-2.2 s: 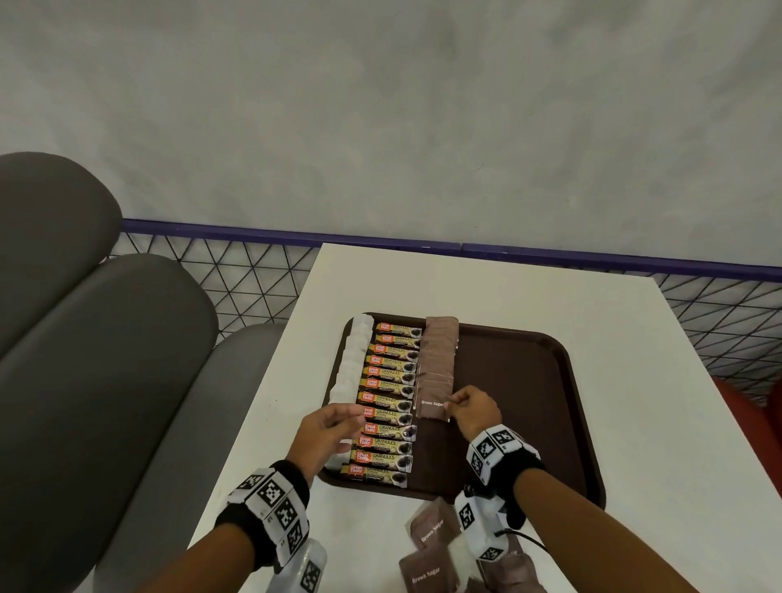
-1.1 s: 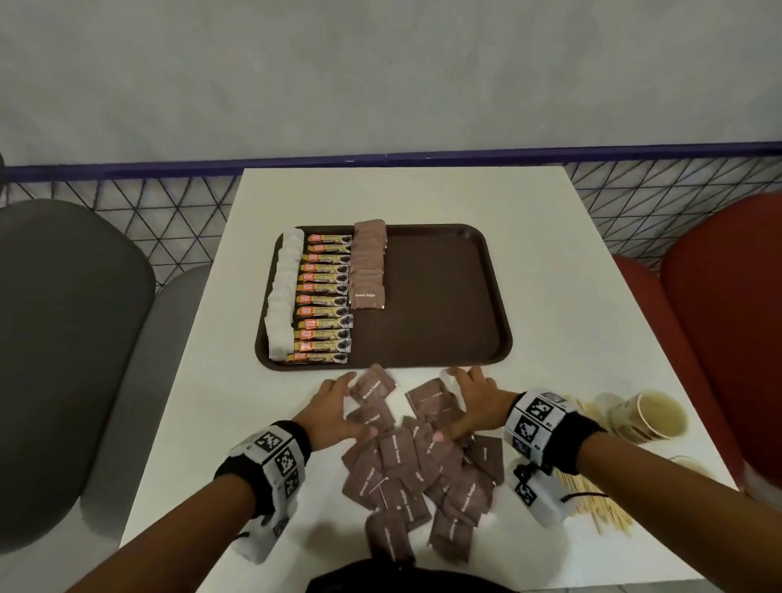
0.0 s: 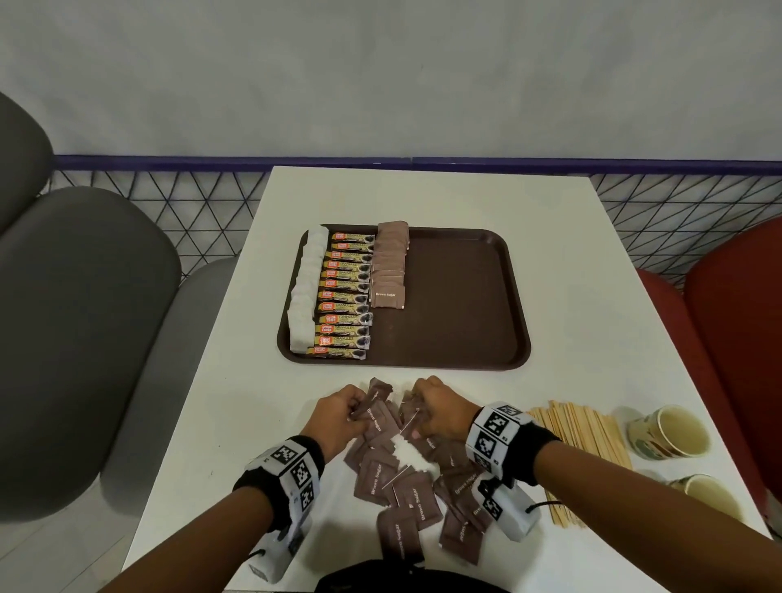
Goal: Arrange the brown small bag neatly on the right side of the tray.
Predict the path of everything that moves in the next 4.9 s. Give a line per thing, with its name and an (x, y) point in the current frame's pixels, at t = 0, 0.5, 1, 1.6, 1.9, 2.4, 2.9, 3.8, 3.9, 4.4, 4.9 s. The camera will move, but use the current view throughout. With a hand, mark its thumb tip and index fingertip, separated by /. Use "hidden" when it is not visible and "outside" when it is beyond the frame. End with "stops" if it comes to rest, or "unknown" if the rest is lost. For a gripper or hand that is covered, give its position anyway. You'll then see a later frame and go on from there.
bunch of brown sugar packets: (391, 411) (430, 366) (364, 344) (341, 340) (333, 341) (325, 337) (299, 343) (303, 347) (307, 346) (311, 346) (299, 352)
brown sugar packet: hidden hidden hidden hidden (360, 308) (362, 327) (394, 296) (387, 303) (380, 302) hidden hidden
brown sugar packet: hidden hidden hidden hidden hidden hidden (302, 316) (319, 324) (323, 321) (365, 296) (396, 299)
left hand: (368, 423)/(367, 405) (367, 356)/(368, 348) (351, 297)/(394, 312) (354, 320)/(364, 314) (346, 313)/(360, 306) (344, 327)/(345, 311) (308, 326)/(318, 313) (318, 339)/(319, 321) (324, 338)/(324, 319) (331, 334)/(332, 318) (318, 335)/(320, 323)
right hand: (411, 434)/(410, 396) (420, 355)/(426, 333) (359, 312)/(362, 302) (358, 302)/(369, 302) (362, 317)/(368, 315) (364, 331)/(368, 319) (401, 299)/(404, 296) (387, 290)/(406, 279) (366, 289)/(377, 285) (363, 302)/(366, 290) (408, 299)/(404, 291)

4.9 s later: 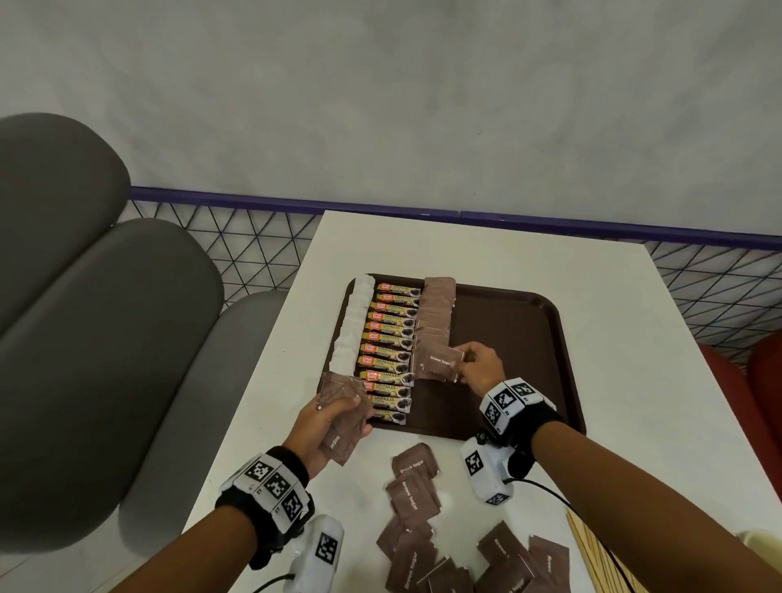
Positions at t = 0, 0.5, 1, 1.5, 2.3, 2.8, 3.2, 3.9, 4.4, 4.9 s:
bunch of brown sugar packets: (342, 416) (337, 413) (347, 410) (347, 408) (342, 401) (346, 399) (354, 392) (347, 398) (348, 393) (358, 391)
brown sugar packet: (441, 362) (432, 371) (428, 374) hidden hidden hidden hidden hidden hidden hidden
brown sugar packet: hidden hidden (365, 395) (383, 367) (433, 382) (431, 382) hidden hidden hidden hidden
brown sugar packet: hidden hidden hidden hidden hidden hidden (380, 383) (437, 386) (430, 393) hidden
brown sugar packet: hidden hidden hidden hidden hidden hidden hidden hidden (356, 394) (374, 384)
left hand: (363, 399)/(365, 385) (349, 396)/(358, 384) (361, 395)/(360, 380) (365, 380)/(370, 377) (354, 393)/(358, 379) (354, 391)/(365, 377) (370, 381)/(374, 370) (354, 387)/(366, 375) (354, 391)/(364, 378) (371, 386)/(371, 373)
right hand: (454, 363)/(451, 354) (445, 372)/(443, 364) (428, 358)/(436, 350) (378, 376)/(388, 371) (443, 387)/(449, 380) (443, 381)/(453, 374) (392, 374)/(405, 379) (445, 383)/(446, 378) (442, 390)/(446, 382) (400, 375)/(408, 377)

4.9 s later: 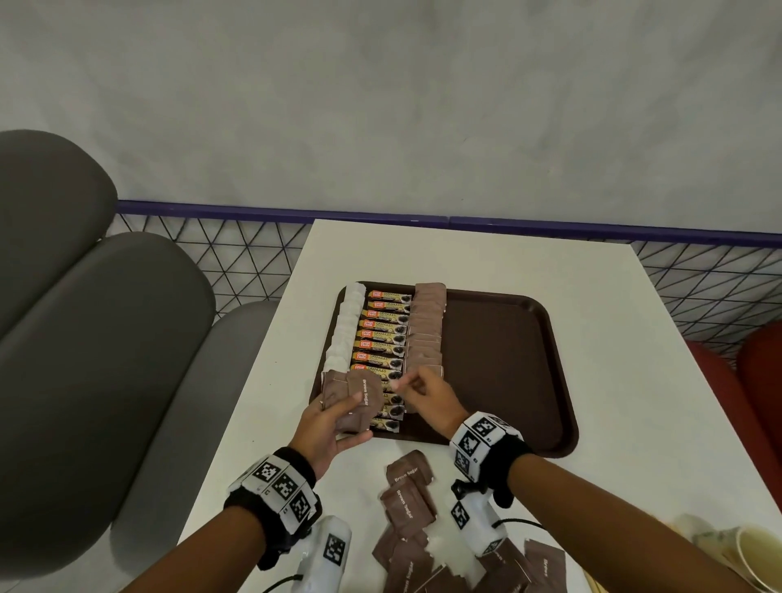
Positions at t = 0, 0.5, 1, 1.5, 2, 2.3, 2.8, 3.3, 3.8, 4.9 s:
brown sugar packet: (365, 393) (427, 386) (424, 406) (422, 404) hidden hidden hidden hidden hidden hidden
brown sugar packet: hidden hidden (354, 406) (361, 405) (384, 394) (422, 406) (420, 408) (421, 409) hidden hidden
brown sugar packet: hidden hidden hidden hidden hidden hidden hidden (361, 409) (370, 404) (418, 419)
left hand: (362, 395)/(362, 381) (350, 411)/(361, 392) (351, 405)/(355, 393) (354, 411)/(360, 392) (361, 399)/(368, 392) (343, 407)/(355, 397) (353, 413)/(355, 397) (354, 407)/(357, 391) (360, 401)/(363, 387) (346, 406)/(351, 396)
right hand: (391, 382)/(399, 384) (437, 386)/(440, 380) (429, 399)/(432, 397) (429, 390)/(437, 378) (393, 388)/(398, 385) (429, 404)/(434, 401) (430, 397)/(433, 394) (429, 395)/(436, 382) (372, 398)/(380, 398) (426, 405)/(421, 386)

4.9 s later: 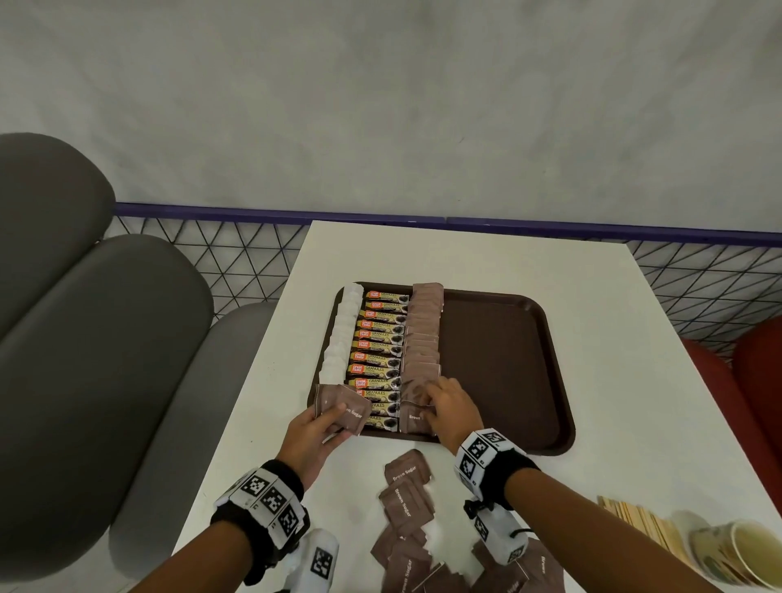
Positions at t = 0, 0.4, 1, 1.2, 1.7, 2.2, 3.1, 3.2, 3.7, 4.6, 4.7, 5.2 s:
bunch of brown sugar packets: (342, 408) (352, 397) (378, 341) hidden hidden hidden hidden hidden hidden hidden hidden hidden
pile of brown sugar packets: (442, 551) (442, 551) (442, 551) (442, 551) (442, 551) (442, 551) (442, 551) (442, 551) (442, 551) (442, 551) (442, 551) (444, 578)
brown sugar packet: hidden hidden (408, 337) (447, 300) (456, 296) (456, 294) (456, 289) (456, 289) hidden hidden hidden hidden
brown sugar packet: hidden hidden hidden (371, 328) (356, 320) (369, 322) (417, 308) (437, 300) (457, 297) (462, 306) stops
left hand: (344, 406)/(349, 396) (354, 395)/(359, 386) (391, 340)/(396, 335) (370, 333)/(380, 328) (355, 330)/(363, 326) (362, 331)/(367, 326) (381, 325)/(378, 316) (375, 327)/(374, 318) (355, 334)/(357, 327) (404, 587)/(416, 475) outside/(401, 468) outside/(435, 489)
right hand: (424, 404)/(419, 385) (418, 394)/(419, 380) (413, 348)/(419, 343) (454, 309)/(458, 305) (468, 302)/(466, 296) (468, 292)/(479, 283) (428, 317)/(428, 314) (451, 306)/(452, 304) (468, 299)/(471, 299) (490, 513)/(480, 456) (511, 586)/(478, 479) outside/(458, 522)

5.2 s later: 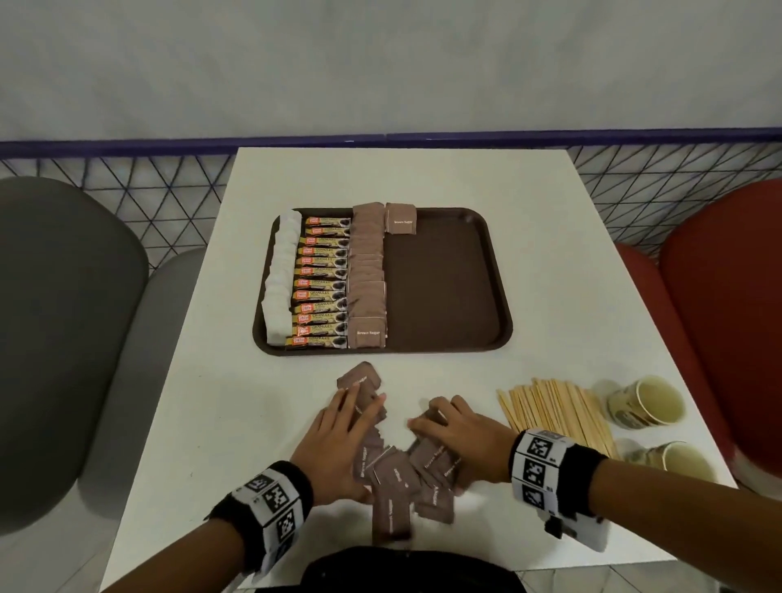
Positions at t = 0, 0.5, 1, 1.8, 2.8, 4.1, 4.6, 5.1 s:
pile of brown sugar packets: (397, 462) (384, 424) (378, 423) (382, 428) (387, 423) stops
bunch of brown sugar packets: hidden hidden hidden (381, 378) (350, 342) (303, 313) (283, 300) (282, 301)
brown sugar packet: hidden hidden hidden hidden hidden (314, 296) (293, 279) (291, 280)
left hand: (382, 497)/(383, 390) (357, 454)/(333, 372) (358, 433)/(357, 374) (359, 423)/(356, 370) (351, 330)/(375, 334) (317, 310)/(317, 284) (297, 299)/(297, 274) (294, 302)/(293, 275)
right hand: (454, 487)/(408, 416) (418, 438)/(445, 365) (372, 423)/(389, 370) (391, 392)/(391, 358) (346, 342)/(348, 296) (422, 237)/(420, 232) (411, 232)/(413, 228) (413, 225)/(422, 219)

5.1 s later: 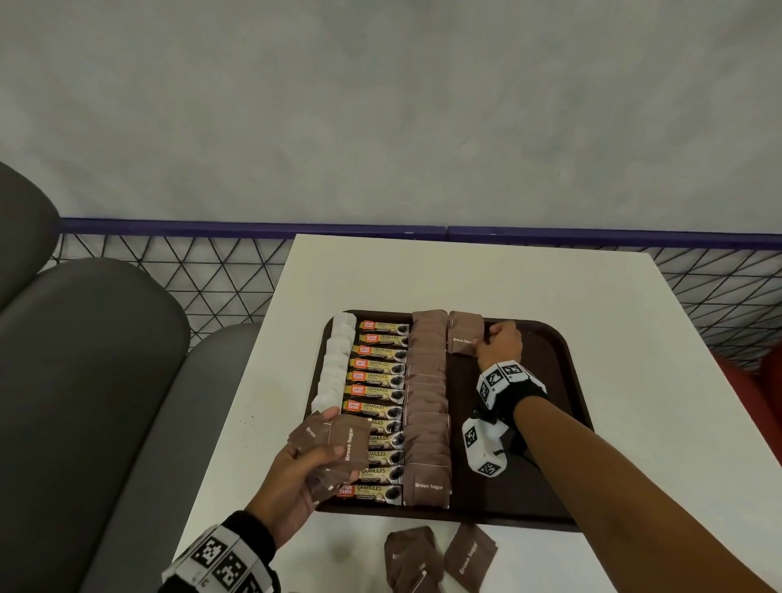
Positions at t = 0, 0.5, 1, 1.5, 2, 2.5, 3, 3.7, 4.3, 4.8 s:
bunch of brown sugar packets: (332, 450) (340, 452) (342, 461) (329, 448) (325, 437) (325, 433) (342, 448) (355, 452) (345, 442) (348, 441)
brown sugar packet: (349, 443) (368, 448) (397, 422) (477, 353) (462, 346) (464, 347) (468, 352) (468, 352) hidden hidden
brown sugar packet: hidden hidden hidden hidden (339, 425) (347, 414) (373, 426) (452, 369) (465, 356) (464, 352)
left hand: (346, 455)/(347, 413) (362, 454)/(353, 414) (361, 452)/(361, 416) (346, 434)/(347, 410) (338, 435)/(345, 410) (345, 429)/(344, 406) (368, 440)/(368, 413) (368, 448)/(378, 431) (348, 432)/(359, 419) (352, 435)/(362, 418)
right hand: (479, 340)/(490, 332) (424, 373)/(426, 366) (402, 410)/(408, 405) (483, 354)/(491, 351) (468, 350)/(474, 349) (475, 346)/(490, 346) (417, 374)/(412, 369) (459, 369)/(462, 369) (471, 364)/(475, 358) (466, 359)/(478, 353)

